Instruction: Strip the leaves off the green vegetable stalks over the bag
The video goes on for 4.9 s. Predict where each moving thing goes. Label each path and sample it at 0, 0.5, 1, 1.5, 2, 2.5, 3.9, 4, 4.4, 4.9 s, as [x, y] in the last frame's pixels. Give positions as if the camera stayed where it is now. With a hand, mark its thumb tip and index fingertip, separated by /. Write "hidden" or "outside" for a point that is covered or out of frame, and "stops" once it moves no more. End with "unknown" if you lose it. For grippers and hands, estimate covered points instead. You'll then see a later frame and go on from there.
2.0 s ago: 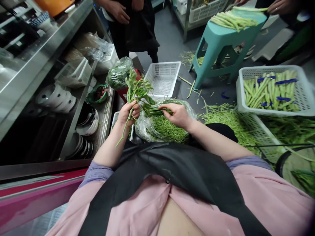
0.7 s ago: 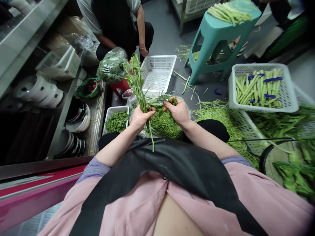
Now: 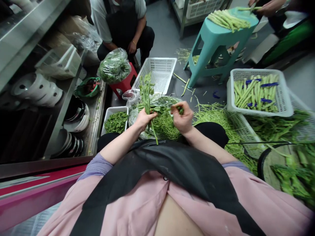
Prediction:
bunch of leafy green stalks: [147, 100] [150, 105] [150, 108] [145, 96] [138, 95] [133, 88] [142, 105] [142, 105] [132, 103] [142, 108]
handful of stripped green leaves: [180, 110] [176, 106] [172, 103] [164, 121] [168, 123] hidden [187, 97] [186, 97] [191, 100] [183, 119]
left hand: [159, 115]/[153, 112] [160, 112]/[156, 114] [157, 114]/[153, 118] [155, 101]/[153, 105] [150, 100]/[148, 102] [150, 107]/[147, 107] [133, 135]/[137, 136] [133, 135]/[137, 135] [137, 129]/[141, 124] [141, 134]/[142, 128]
right hand: [172, 105]/[173, 107] [159, 126]/[154, 123] [163, 106]/[163, 108] [159, 117]/[159, 119] [160, 117]/[162, 120] unknown

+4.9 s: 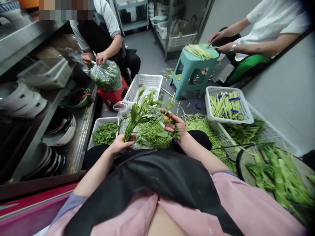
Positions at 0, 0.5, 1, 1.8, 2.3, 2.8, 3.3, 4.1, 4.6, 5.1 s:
bunch of leafy green stalks: [135, 118] [137, 121] [133, 121] [116, 121] [115, 120] [114, 122] [114, 120] [120, 120] [129, 120] [134, 120]
handful of stripped green leaves: [173, 127] [167, 127] [165, 120] [167, 114] [166, 120] [174, 108] [186, 103] [163, 124] [175, 118] [165, 132]
left hand: [134, 143]/[135, 138] [137, 145]/[140, 142] [134, 144]/[138, 142] [121, 146]/[127, 142] [121, 147]/[126, 143] [120, 147]/[124, 144] [120, 146]/[125, 143] [125, 142]/[129, 139] [132, 140]/[136, 138] [135, 134]/[137, 135]
right hand: [169, 115]/[163, 112] [163, 125]/[160, 121] [161, 118]/[160, 118] [162, 113]/[162, 113] [162, 119]/[160, 115] [166, 111]/[164, 111] [176, 99]/[172, 98] [158, 129]/[159, 132] [174, 106]/[175, 111] [155, 133]/[156, 135]

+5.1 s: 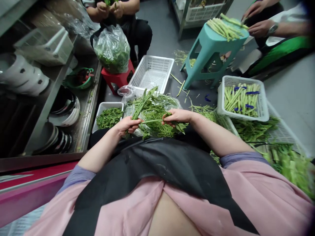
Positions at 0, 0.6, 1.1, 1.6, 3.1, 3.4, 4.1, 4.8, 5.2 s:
bunch of leafy green stalks: [141, 106] [145, 104] [148, 101] [149, 100] [153, 106] [149, 105] [147, 105] [144, 105] [124, 107]
handful of stripped green leaves: [173, 122] [171, 109] [166, 126] [190, 102] [162, 125] [171, 120] [183, 123] [185, 100] [169, 115]
left hand: [142, 122]/[142, 123] [149, 121]/[145, 121] [151, 119]/[148, 118] [150, 118]/[149, 118] [146, 119]/[146, 121] [141, 119]/[140, 122] [133, 123]/[133, 126] [131, 125]/[130, 127] [116, 125]/[118, 126]
right hand: [162, 122]/[163, 124] [165, 110]/[167, 110] [158, 124]/[159, 125] [184, 99]/[181, 101] [157, 113]/[160, 115] [162, 120]/[162, 119] [183, 108]/[182, 110] [181, 102]/[181, 102] [169, 116]/[169, 117]

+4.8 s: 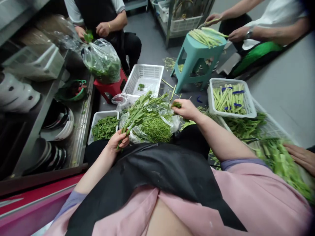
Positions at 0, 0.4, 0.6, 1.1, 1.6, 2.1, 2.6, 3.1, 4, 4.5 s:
bunch of leafy green stalks: [137, 114] [117, 117] [105, 113] [107, 112] [117, 114] [121, 116] [118, 115] [124, 114] [136, 116] [127, 116]
handful of stripped green leaves: [176, 105] [164, 120] [163, 118] [160, 110] [170, 101] [172, 107] hidden hidden [165, 114] [155, 122]
left hand: [126, 134]/[125, 136] [111, 136]/[113, 136] [98, 136]/[103, 134] [98, 139]/[103, 135] [105, 140]/[111, 136] [110, 139]/[115, 138] [108, 139]/[110, 139] [112, 136]/[114, 137] [128, 130]/[131, 131] [131, 123]/[128, 125]
right hand: [173, 107]/[173, 107] [163, 121]/[164, 122] [169, 117]/[170, 117] [154, 111]/[156, 112] [160, 100]/[160, 99] [165, 97]/[163, 99] [159, 125]/[160, 118] [158, 119]/[152, 115] [160, 108]/[157, 108] [154, 124]/[153, 124]

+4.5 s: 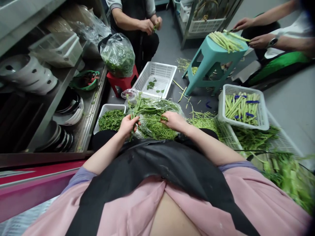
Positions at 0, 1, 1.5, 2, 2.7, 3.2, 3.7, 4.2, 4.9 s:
bunch of leafy green stalks: [138, 109] [150, 115] [153, 113] [160, 108] [158, 99] [150, 117] [146, 123] [146, 112] [148, 108]
handful of stripped green leaves: [164, 119] [165, 125] [165, 129] [205, 113] [181, 106] [177, 99] hidden hidden hidden
left hand: [141, 116]/[138, 118] [153, 122]/[148, 124] [153, 125]/[147, 125] [154, 120]/[152, 118] [144, 114]/[147, 119] [147, 128]/[145, 131] [144, 129]/[144, 130] [136, 119]/[140, 125] [132, 122]/[134, 130]
right hand: [162, 121]/[161, 120] [161, 124]/[157, 121] [158, 130]/[157, 130] [207, 105]/[203, 105] [172, 105]/[170, 104] [175, 84]/[174, 91] [101, 98]/[105, 102] [175, 91]/[173, 91] [165, 100]/[166, 96]

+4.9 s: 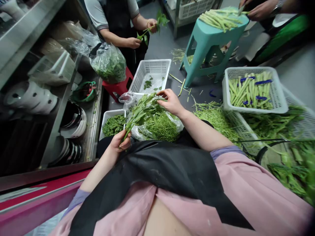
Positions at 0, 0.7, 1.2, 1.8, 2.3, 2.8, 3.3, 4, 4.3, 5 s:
bunch of leafy green stalks: [139, 113] [141, 109] [144, 112] [127, 107] [132, 110] [127, 114] [119, 114] [132, 113] [138, 115] [142, 116]
left hand: [125, 131]/[129, 138] [132, 127]/[130, 128] [132, 127]/[129, 129] [116, 128]/[118, 132] [119, 131]/[120, 135] [115, 132]/[118, 136] [109, 135]/[114, 139] [117, 135]/[118, 139] [123, 137]/[122, 139] [126, 138]/[125, 140]
right hand: [156, 102]/[156, 97] [167, 100]/[166, 100] [169, 95]/[169, 100] [163, 120]/[161, 114] [150, 101]/[150, 101] unknown

